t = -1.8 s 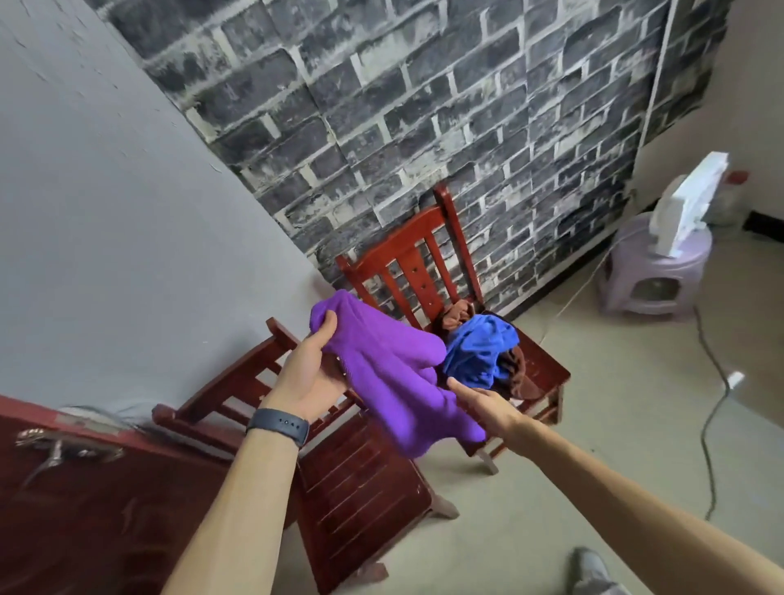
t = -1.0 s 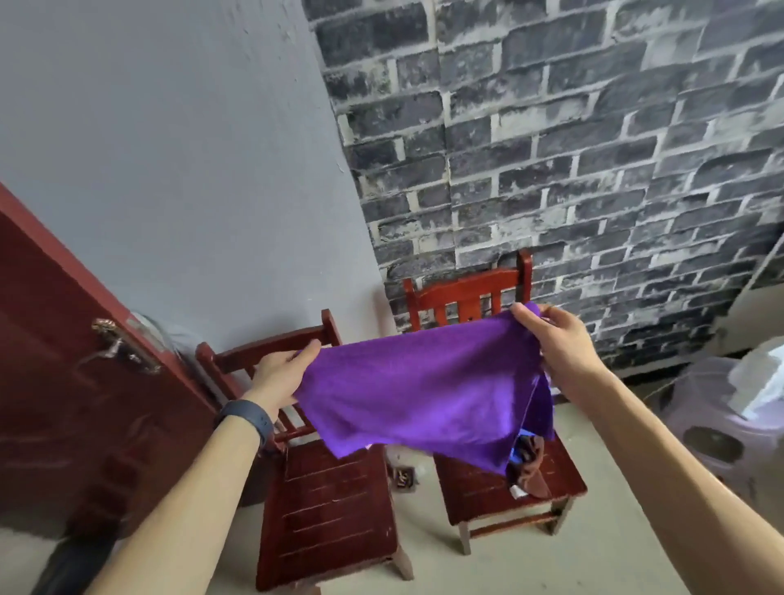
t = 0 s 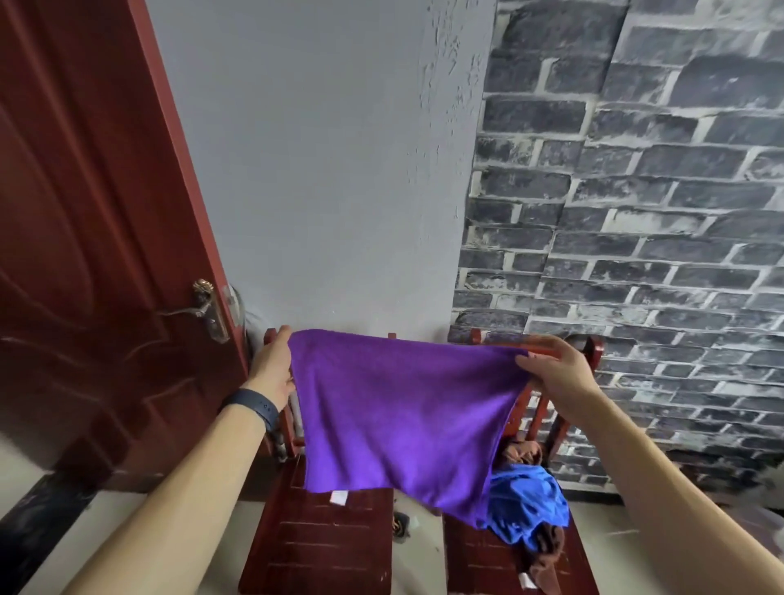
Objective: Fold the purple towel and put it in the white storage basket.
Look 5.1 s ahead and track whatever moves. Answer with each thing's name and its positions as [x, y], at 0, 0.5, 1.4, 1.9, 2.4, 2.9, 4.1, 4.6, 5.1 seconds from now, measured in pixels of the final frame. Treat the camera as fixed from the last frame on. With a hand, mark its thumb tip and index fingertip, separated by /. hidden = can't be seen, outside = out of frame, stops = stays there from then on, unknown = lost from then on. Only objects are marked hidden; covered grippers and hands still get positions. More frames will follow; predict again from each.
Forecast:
purple towel: [402, 417] [377, 399] [354, 396] [331, 509] [301, 594] [317, 505] [330, 510] stops
left hand: [293, 325]/[298, 331] [305, 352]/[306, 343] [269, 351]/[265, 340] [226, 504]/[224, 497] [225, 524]/[224, 524] [268, 458]/[266, 463] [259, 556]/[257, 558] [258, 566]/[252, 573] [262, 576]/[259, 590]
right hand: [518, 364]/[522, 347] [483, 371]/[481, 374] [481, 348]/[475, 337] [443, 500]/[437, 489] [403, 534]/[399, 529] [391, 471]/[394, 474] [371, 570]/[374, 581] [376, 580]/[380, 586] [378, 594]/outside

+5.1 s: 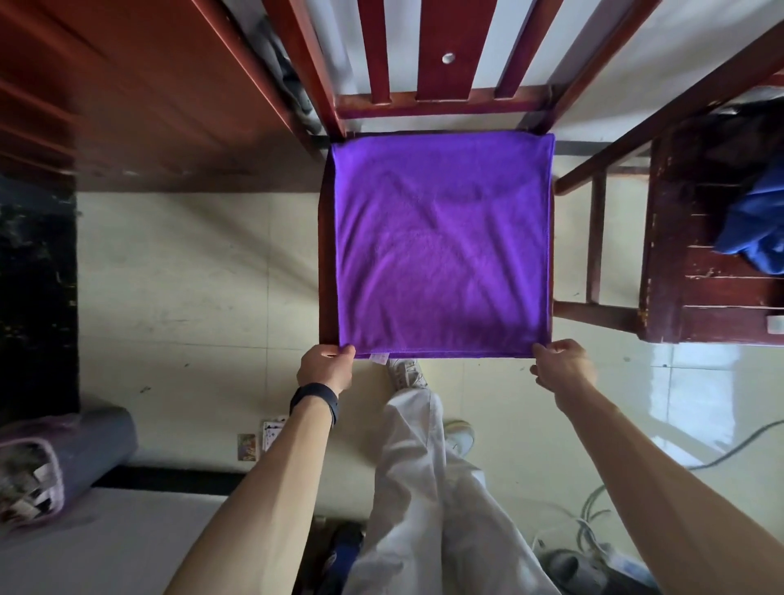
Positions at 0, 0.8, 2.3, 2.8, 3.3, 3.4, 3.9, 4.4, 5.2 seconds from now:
purple towel: [443, 245] [477, 316] [490, 313] [469, 90] [430, 320] [430, 318] [430, 281] [427, 272] [435, 272]
left hand: [355, 342]/[356, 357] [279, 349]/[276, 325] [161, 139]/[177, 135] [188, 173]/[183, 161] [293, 408]/[297, 402] [305, 394]/[308, 386] [325, 249]/[321, 249] [329, 219]/[325, 226] [341, 245]/[329, 217]
right hand: [534, 347]/[542, 354] [701, 362]/[687, 341] outside outside [585, 437]/[574, 427] [570, 421]/[564, 413] [550, 258]/[551, 258] [536, 220]/[534, 222] [541, 244]/[548, 250]

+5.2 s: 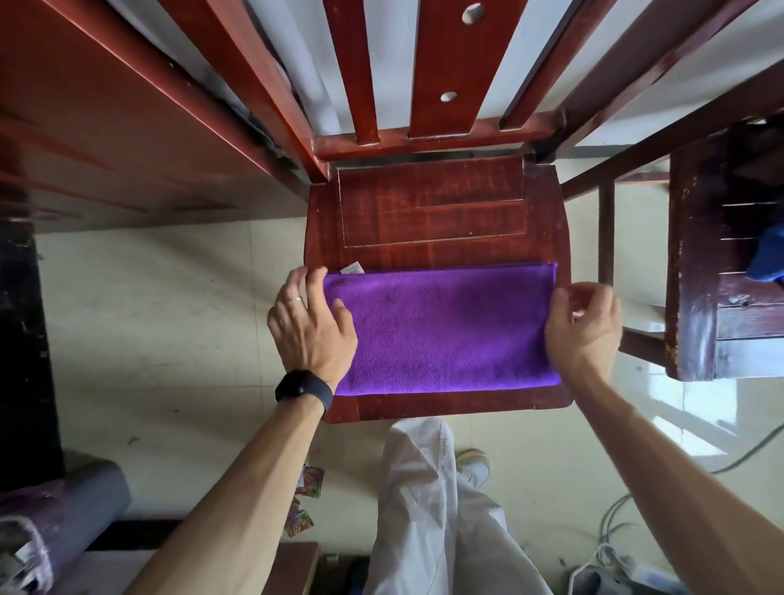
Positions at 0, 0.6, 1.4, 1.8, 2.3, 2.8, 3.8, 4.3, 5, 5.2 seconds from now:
purple towel: [443, 329] [440, 328] [466, 301] [467, 320] [483, 425] [479, 350] [471, 324] [464, 319] [467, 324] [465, 325]
left hand: [334, 305]/[317, 273] [391, 318]/[375, 270] [411, 405]/[392, 401] [408, 423]/[396, 429] [413, 521]/[416, 513] [416, 334]/[406, 338] [413, 261]/[399, 269] [448, 328]/[441, 279] [416, 319]/[388, 282] [415, 310]/[395, 297]
right hand: [562, 291]/[569, 294] [500, 329]/[528, 282] [511, 414]/[523, 410] [523, 425]/[536, 426] [555, 539]/[551, 536] [553, 341]/[548, 335] [530, 265]/[532, 278] [476, 323]/[492, 281] [515, 321]/[543, 299] [514, 321]/[533, 314]

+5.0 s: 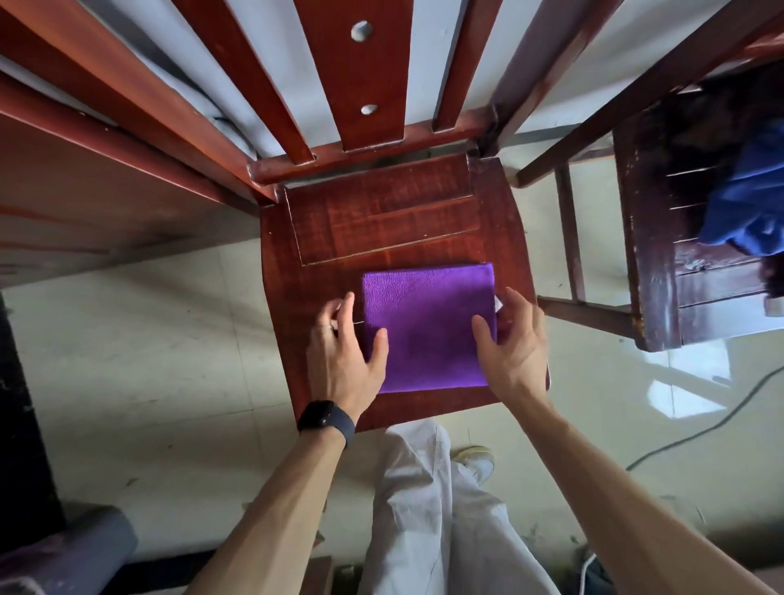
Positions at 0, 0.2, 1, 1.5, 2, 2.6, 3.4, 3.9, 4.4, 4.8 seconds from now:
purple towel: [431, 326] [431, 328] [455, 357] hidden hidden hidden hidden hidden hidden outside
left hand: [380, 328]/[348, 295] [379, 319]/[358, 308] [384, 341]/[382, 322] unknown
right hand: [478, 317]/[504, 290] [478, 316]/[497, 307] [502, 347]/[492, 337] outside unknown

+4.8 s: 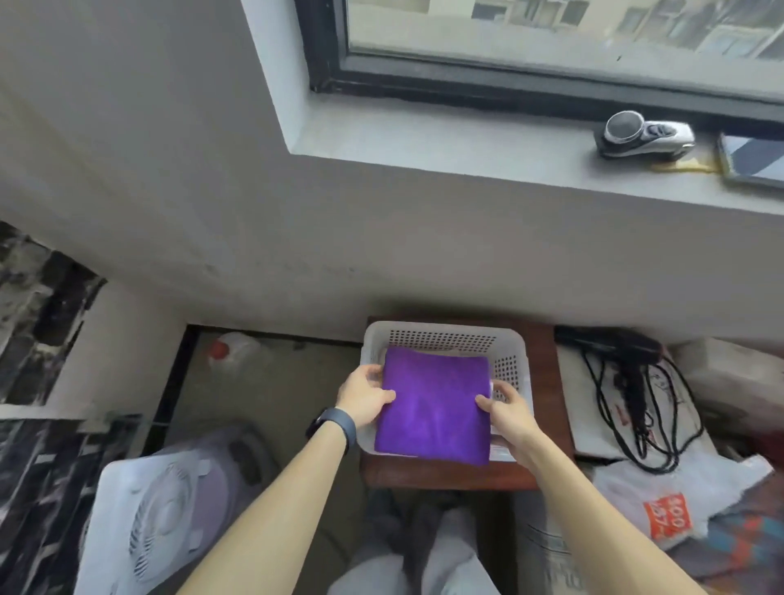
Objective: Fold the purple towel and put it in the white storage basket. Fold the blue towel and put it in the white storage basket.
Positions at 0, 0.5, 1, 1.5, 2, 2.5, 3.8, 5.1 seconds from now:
purple towel: [435, 405] [429, 384] [425, 381] [423, 379] [423, 379] hidden hidden hidden
left hand: [396, 398]/[382, 376] [393, 376]/[380, 346] [395, 413]/[398, 356] [392, 413]/[398, 355] [343, 459]/[328, 429] outside unknown
right hand: [479, 398]/[479, 387] [460, 379]/[465, 368] [441, 412]/[437, 364] [434, 408]/[434, 365] [410, 443]/[387, 427] outside outside outside

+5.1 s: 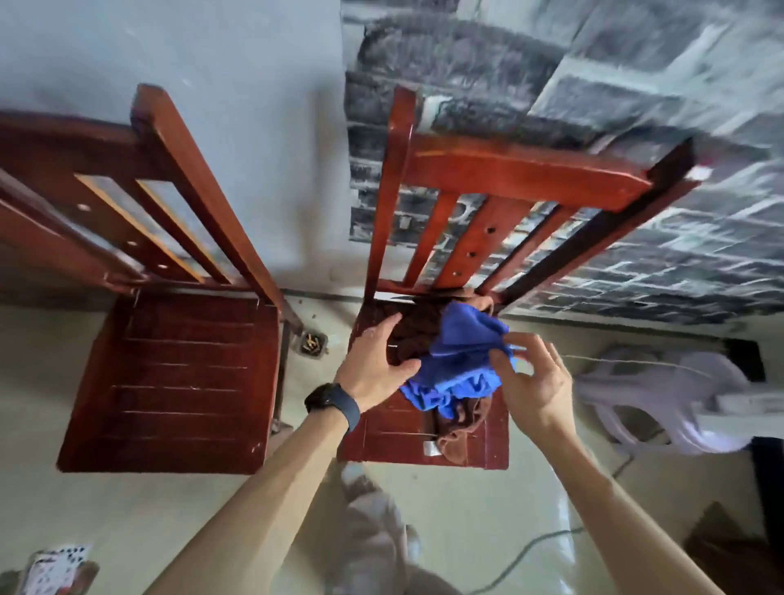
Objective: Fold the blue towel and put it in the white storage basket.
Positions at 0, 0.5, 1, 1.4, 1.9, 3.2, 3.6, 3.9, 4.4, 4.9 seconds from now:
blue towel: [458, 358] [482, 349] [350, 480] outside [151, 443] [168, 500] [165, 438] [163, 419] [105, 460] [145, 448]
left hand: [416, 361]/[399, 316] [558, 337]/[570, 300] unknown
right hand: [496, 356]/[499, 342] [626, 419]/[676, 405] unknown

